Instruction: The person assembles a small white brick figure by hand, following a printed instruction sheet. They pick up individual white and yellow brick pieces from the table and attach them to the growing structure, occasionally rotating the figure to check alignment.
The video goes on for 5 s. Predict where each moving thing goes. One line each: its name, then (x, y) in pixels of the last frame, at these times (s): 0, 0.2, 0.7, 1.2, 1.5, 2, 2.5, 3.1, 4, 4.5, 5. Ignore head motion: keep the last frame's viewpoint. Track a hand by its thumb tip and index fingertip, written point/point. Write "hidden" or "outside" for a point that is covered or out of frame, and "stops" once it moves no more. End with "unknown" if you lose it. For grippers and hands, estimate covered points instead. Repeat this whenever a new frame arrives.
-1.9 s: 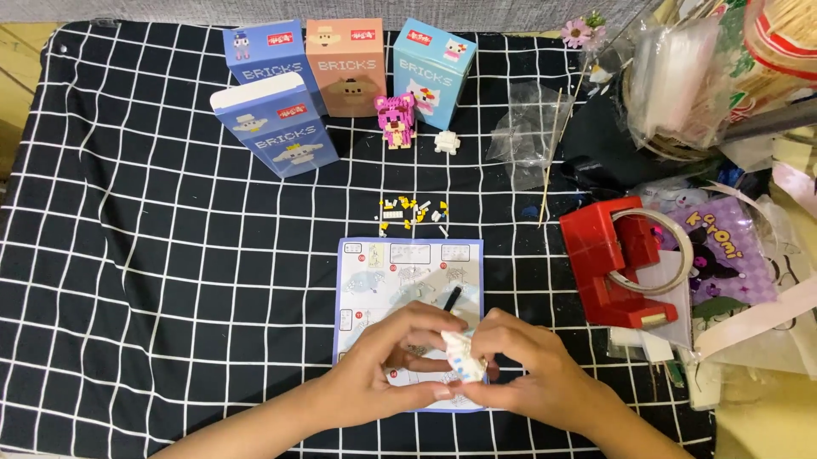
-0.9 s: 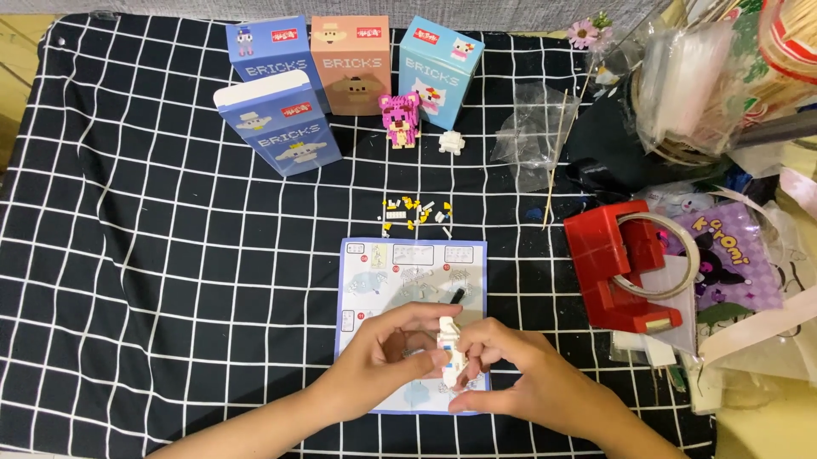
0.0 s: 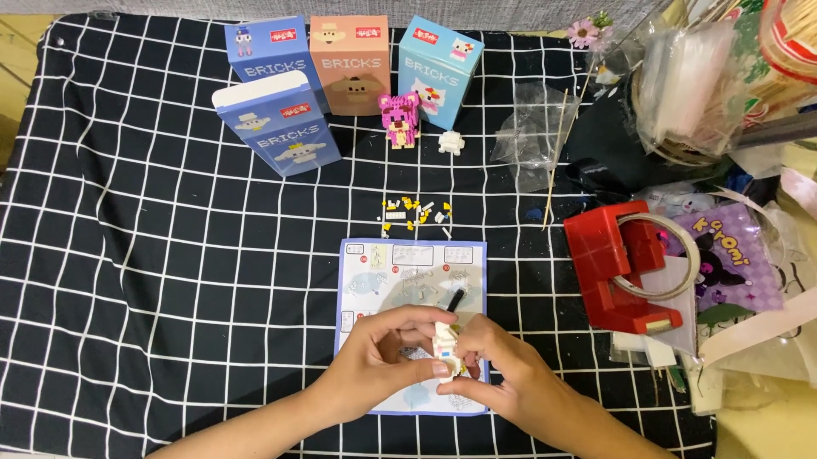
white brick figure with blue eyes: (447, 351) (447, 350) (448, 355) (449, 362) (450, 356) (380, 257) (407, 291) (439, 336) (438, 329) (437, 322) (437, 319)
tiny white brick piece: hidden hidden hidden hidden hidden hidden hidden (458, 339) (459, 325) (455, 317) (454, 316)
left hand: (447, 370)/(457, 321) (448, 371)/(458, 322) (446, 380)/(457, 326) (448, 389)/(459, 338) (449, 386)/(459, 334) (377, 271)/(370, 217) (414, 320)/(400, 277) (443, 371)/(433, 325) (440, 361)/(445, 310) (436, 348)/(443, 300) (437, 347)/(440, 296)
right hand: (442, 392)/(458, 361) (443, 389)/(461, 362) (460, 397)/(463, 359) (462, 397)/(463, 372) (462, 388)/(462, 370) (451, 326)/(444, 316) (445, 354)/(442, 346) (459, 346)/(457, 338) (462, 334)/(457, 330) (460, 323)/(458, 333) (458, 320)/(453, 332)

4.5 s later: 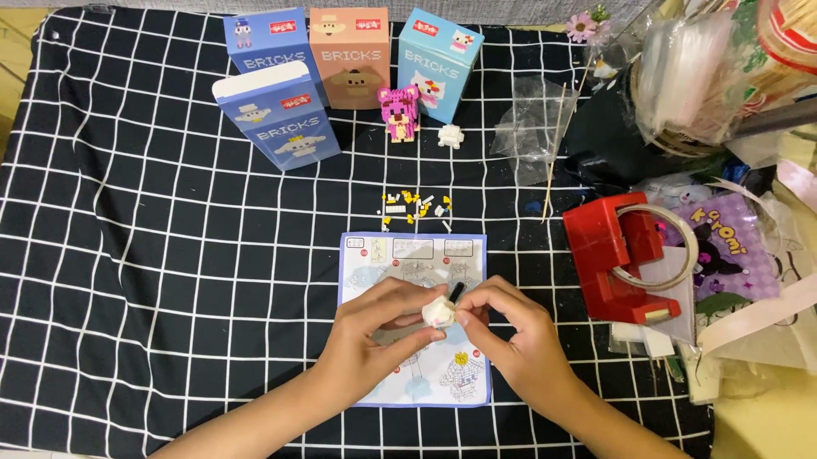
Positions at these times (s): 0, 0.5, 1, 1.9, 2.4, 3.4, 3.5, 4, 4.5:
white brick figure with blue eyes: (438, 312) (438, 310) (443, 315) (444, 320) (446, 322) (447, 324) (447, 324) (449, 331) (449, 339)
left hand: (437, 339)/(444, 291) (438, 337)/(441, 287) (441, 337)/(448, 285) (440, 337)/(452, 295) (440, 341)/(450, 299) (439, 344)/(450, 302) (439, 345)/(450, 301) (442, 353)/(454, 310) (441, 363)/(453, 321)
right hand: (460, 314)/(459, 324) (459, 312)/(453, 323) (460, 321)/(455, 326) (460, 333)/(465, 322) (464, 335)/(465, 326) (463, 342)/(468, 331) (462, 343)/(469, 332) (472, 346)/(469, 335) (475, 355)/(467, 345)

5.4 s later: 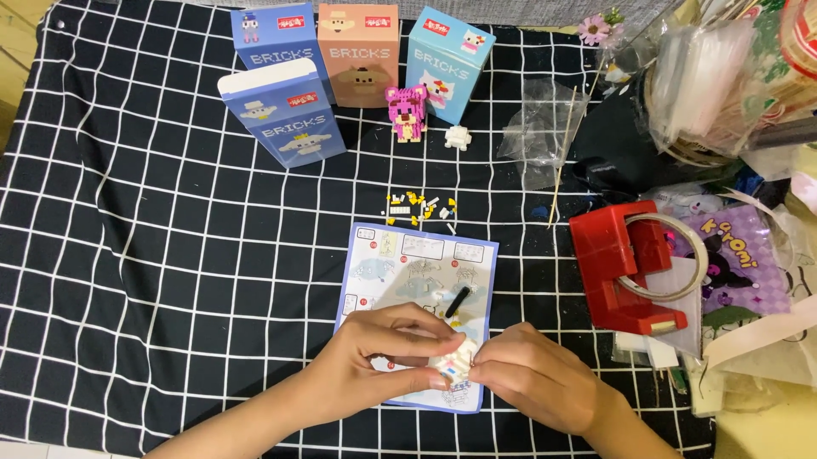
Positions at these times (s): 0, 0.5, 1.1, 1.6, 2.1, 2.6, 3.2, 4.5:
white brick figure with blue eyes: (454, 362) (453, 365) (455, 367) (452, 356) (449, 363) (444, 339) (430, 341) (431, 335)
left hand: (442, 386)/(462, 343) (441, 392)/(457, 349) (443, 395)/(458, 354) (443, 381)/(456, 333) (442, 392)/(456, 342) (452, 378)/(460, 310) (448, 361)/(446, 327) (452, 363)/(456, 315)
right hand: (483, 381)/(470, 367) (476, 378)/(471, 368) (485, 385)/(472, 374) (473, 371)/(474, 361) (474, 376)/(472, 364) (465, 357)/(468, 342) (453, 353)/(452, 329) (460, 340)/(459, 328)

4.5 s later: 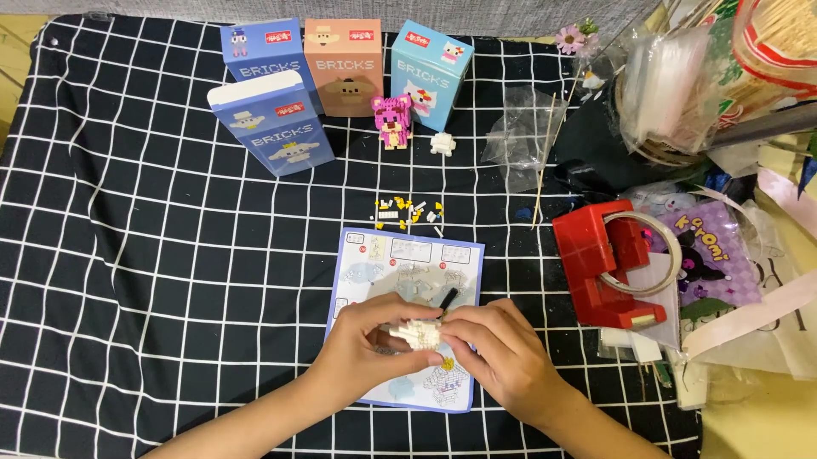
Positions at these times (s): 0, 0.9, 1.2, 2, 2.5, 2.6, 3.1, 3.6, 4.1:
white brick figure with blue eyes: (419, 334) (424, 337) (425, 336) (420, 344) (421, 343) (420, 349) (425, 348) stops
left hand: (440, 361)/(443, 314) (437, 361)/(441, 310) (436, 362)/(435, 323) (441, 370)/(444, 322) (433, 365)/(436, 329) (433, 366)/(436, 334) (432, 367)/(440, 331) (434, 370)/(441, 325) (440, 379)/(448, 332)
right hand: (447, 338)/(446, 326) (464, 320)/(462, 312) (453, 339)/(450, 327) (442, 351)/(442, 337) (441, 351)/(443, 336) (436, 359)/(441, 340) (445, 359)/(442, 340) (447, 352)/(444, 341) (449, 362)/(449, 351)

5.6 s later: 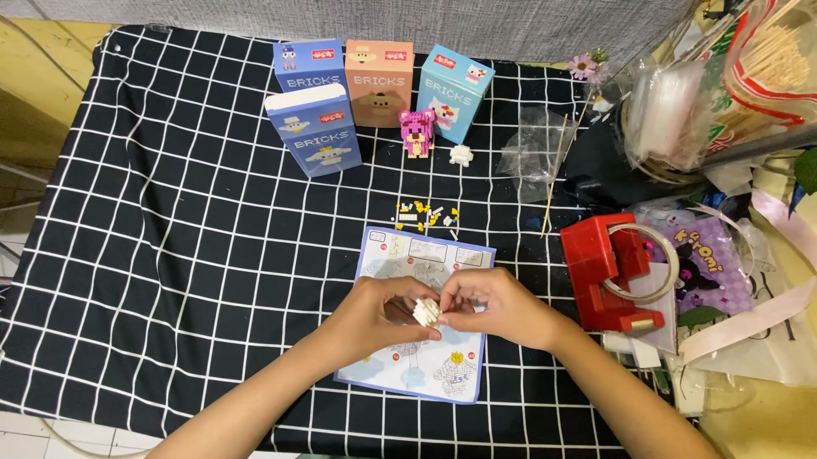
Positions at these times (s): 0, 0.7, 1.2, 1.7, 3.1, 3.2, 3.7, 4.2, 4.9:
white brick figure with blue eyes: (426, 312) (422, 303) (420, 300) (419, 315) (419, 303) (421, 304) (430, 303) (438, 307) (436, 298)
left hand: (437, 340)/(440, 302) (434, 326)/(437, 292) (426, 314)/(434, 287) (428, 319)/(434, 300) (431, 317)/(425, 291) (431, 321)/(426, 291) (443, 337)/(435, 301) (440, 351)/(436, 311) (433, 314)/(442, 275)
right hand: (440, 319)/(443, 314) (451, 312)/(453, 301) (451, 311)/(456, 302) (446, 329)/(443, 316) (436, 319)/(440, 304) (433, 323)/(441, 300) (449, 310)/(449, 297) (450, 319)/(455, 307) (444, 320)/(449, 308)

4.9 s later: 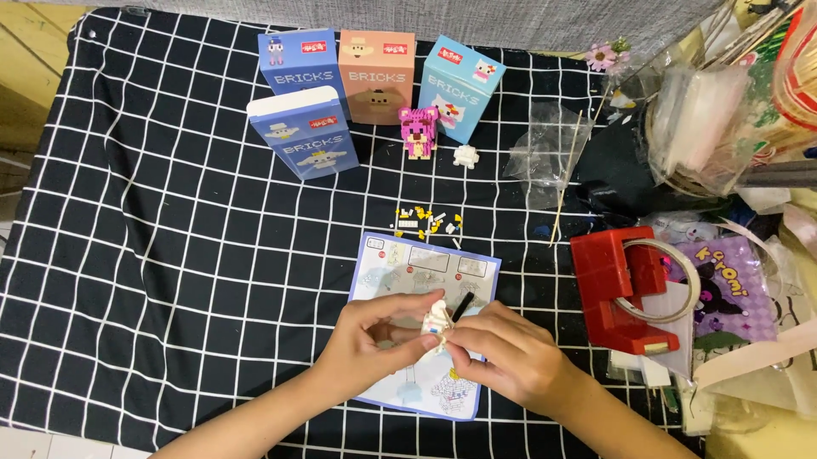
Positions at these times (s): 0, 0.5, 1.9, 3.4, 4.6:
white brick figure with blue eyes: (437, 324) (435, 323) (432, 340) (431, 340) (407, 304)
left hand: (433, 341)/(443, 299) (437, 342)/(443, 300) (435, 348)/(445, 303) (433, 333)/(447, 307) (418, 328)/(424, 275)
right hand: (444, 347)/(450, 336) (441, 346)/(447, 339) (435, 373)/(443, 346) (445, 353)/(440, 341) (472, 314)/(466, 310)

